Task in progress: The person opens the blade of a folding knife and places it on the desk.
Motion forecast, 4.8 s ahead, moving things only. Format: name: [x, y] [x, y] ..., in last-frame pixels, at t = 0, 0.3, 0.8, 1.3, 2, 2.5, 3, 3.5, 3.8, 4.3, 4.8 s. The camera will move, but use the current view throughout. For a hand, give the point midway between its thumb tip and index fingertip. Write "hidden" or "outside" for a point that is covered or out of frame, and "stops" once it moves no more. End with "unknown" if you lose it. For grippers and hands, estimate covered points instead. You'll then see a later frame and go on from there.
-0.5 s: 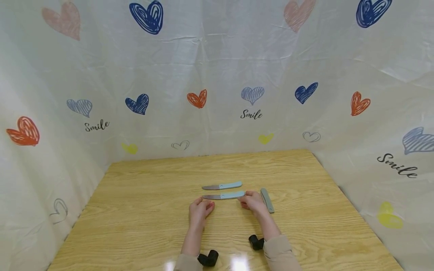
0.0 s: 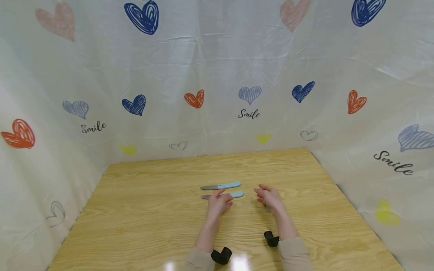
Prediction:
gray-green folding knife: [267, 205] [267, 205] [265, 200] [260, 203] [233, 208] [228, 211] [227, 211] [229, 210] [230, 209] [232, 207] [232, 204]
left hand: [226, 195] [249, 194] [259, 198] [256, 198] [229, 203] [220, 205] [218, 204] [214, 204] [211, 204] [206, 204] [203, 204]
right hand: [256, 189] [267, 190] [270, 194] [260, 195] [231, 198] [224, 200] [223, 199] [227, 199] [230, 199] [233, 198] [237, 197]

